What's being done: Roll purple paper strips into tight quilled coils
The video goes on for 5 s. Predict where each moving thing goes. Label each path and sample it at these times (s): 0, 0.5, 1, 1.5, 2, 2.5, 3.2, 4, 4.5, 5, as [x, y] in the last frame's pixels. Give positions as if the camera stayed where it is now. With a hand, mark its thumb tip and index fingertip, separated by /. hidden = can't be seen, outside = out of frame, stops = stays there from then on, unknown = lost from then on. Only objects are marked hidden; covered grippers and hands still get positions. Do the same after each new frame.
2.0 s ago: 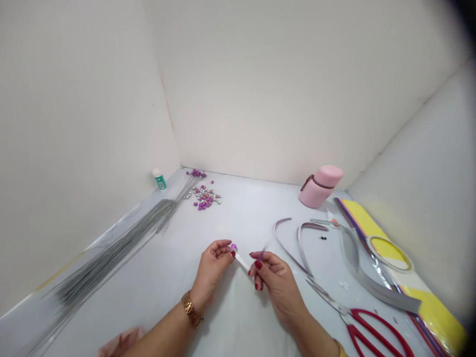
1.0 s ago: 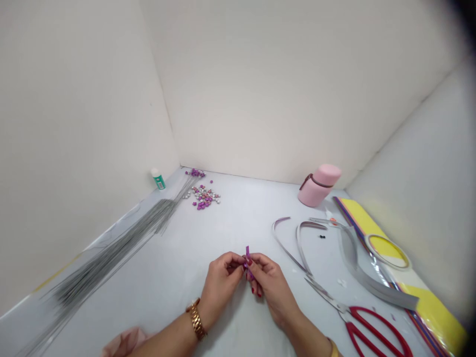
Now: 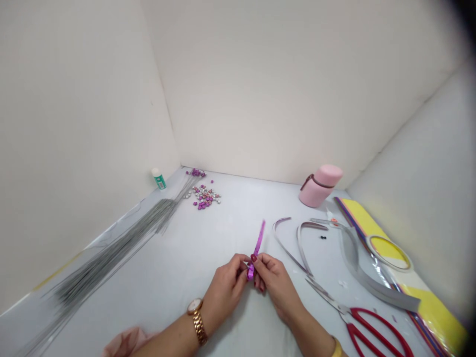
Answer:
left hand: [248, 272]/[256, 266] [250, 271]/[254, 266] [248, 269]/[253, 286] [250, 266]/[253, 273] [247, 267]/[257, 272] [252, 270]/[254, 279] [247, 271]/[257, 273] [248, 271]/[254, 279] [254, 274]/[256, 276] [254, 279]/[255, 281]
right hand: [255, 254]/[255, 269] [253, 257]/[257, 272] [252, 257]/[255, 274] [254, 256]/[255, 274] [254, 257]/[255, 274] [254, 257]/[257, 273] [255, 257]/[258, 272] [252, 259]/[253, 273] [253, 256]/[254, 266] [253, 257]/[252, 250]

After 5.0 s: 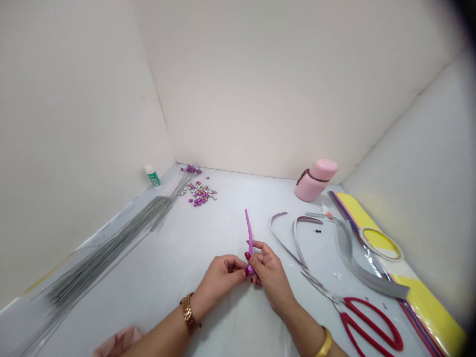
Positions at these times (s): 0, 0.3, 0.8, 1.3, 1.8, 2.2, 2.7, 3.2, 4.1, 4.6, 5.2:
purple paper strip: [251, 248] [243, 245] [244, 246] [247, 246] [248, 247] [246, 246] [239, 251] [246, 250] [237, 253] [240, 264] [240, 273]
left hand: [251, 274]/[252, 276] [243, 262]/[244, 262] [246, 265]/[247, 260] [245, 268]/[251, 268] [246, 267]/[251, 268] [248, 270]/[249, 271] [246, 261]/[246, 263] [241, 255]/[243, 256] [240, 255]/[243, 259] [239, 252]/[240, 253] [239, 253]/[243, 249]
right hand: [249, 253]/[248, 245] [251, 254]/[250, 257] [252, 250]/[250, 262] [249, 256]/[249, 263] [250, 255]/[249, 264] [250, 254]/[250, 262] [250, 259]/[242, 258] [248, 256]/[245, 265] [241, 262]/[239, 268] [241, 262]/[239, 268] [243, 260]/[243, 268]

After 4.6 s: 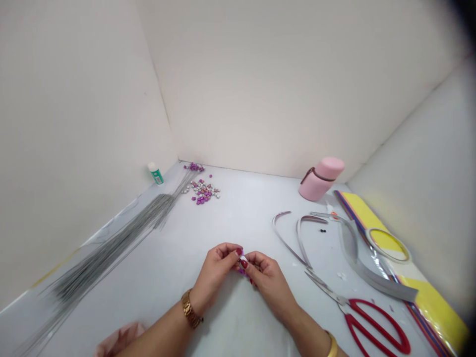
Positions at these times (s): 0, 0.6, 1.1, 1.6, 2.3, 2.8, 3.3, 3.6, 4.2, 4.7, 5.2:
left hand: [242, 251]/[243, 251] [242, 252]/[246, 248] [242, 253]/[244, 252] [243, 254]/[244, 258] [242, 262]/[252, 257] [245, 254]/[247, 256] [244, 253]/[246, 256] [242, 256]/[246, 256] [245, 254]/[250, 250] [243, 253]/[245, 253] [243, 254]/[244, 252]

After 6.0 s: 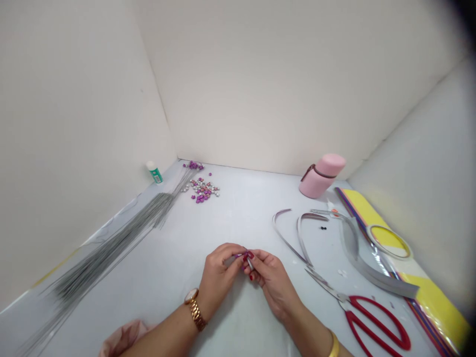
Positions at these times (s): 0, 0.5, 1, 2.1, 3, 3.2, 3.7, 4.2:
right hand: [249, 252]/[245, 256] [248, 254]/[243, 258] [247, 254]/[241, 260] [249, 254]/[242, 259] [245, 258]/[242, 267] [244, 258]/[244, 267] [244, 258]/[243, 265] [250, 251]/[245, 255]

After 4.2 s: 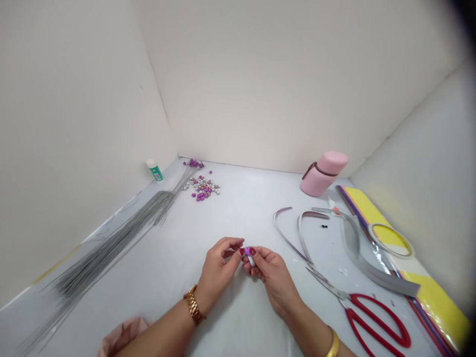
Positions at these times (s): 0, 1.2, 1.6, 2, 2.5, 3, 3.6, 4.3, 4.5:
left hand: [242, 251]/[245, 243] [243, 257]/[253, 256] [242, 253]/[248, 247] [247, 253]/[249, 248] [242, 250]/[244, 247] [238, 250]/[243, 247] [243, 253]/[248, 247] [240, 249]/[243, 252] [240, 252]/[245, 252]
right hand: [251, 249]/[245, 253] [248, 252]/[245, 255] stops

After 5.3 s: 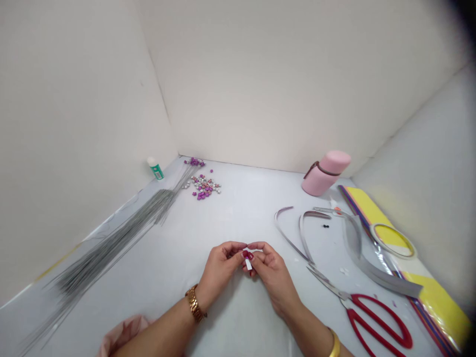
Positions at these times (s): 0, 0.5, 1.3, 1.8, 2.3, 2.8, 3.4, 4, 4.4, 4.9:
right hand: [250, 252]/[249, 250] [245, 257]/[244, 261] [246, 256]/[243, 263] [248, 255]/[247, 265] [251, 251]/[247, 255] [251, 253]/[250, 247] [253, 252]/[251, 248] [254, 252]/[255, 251] stops

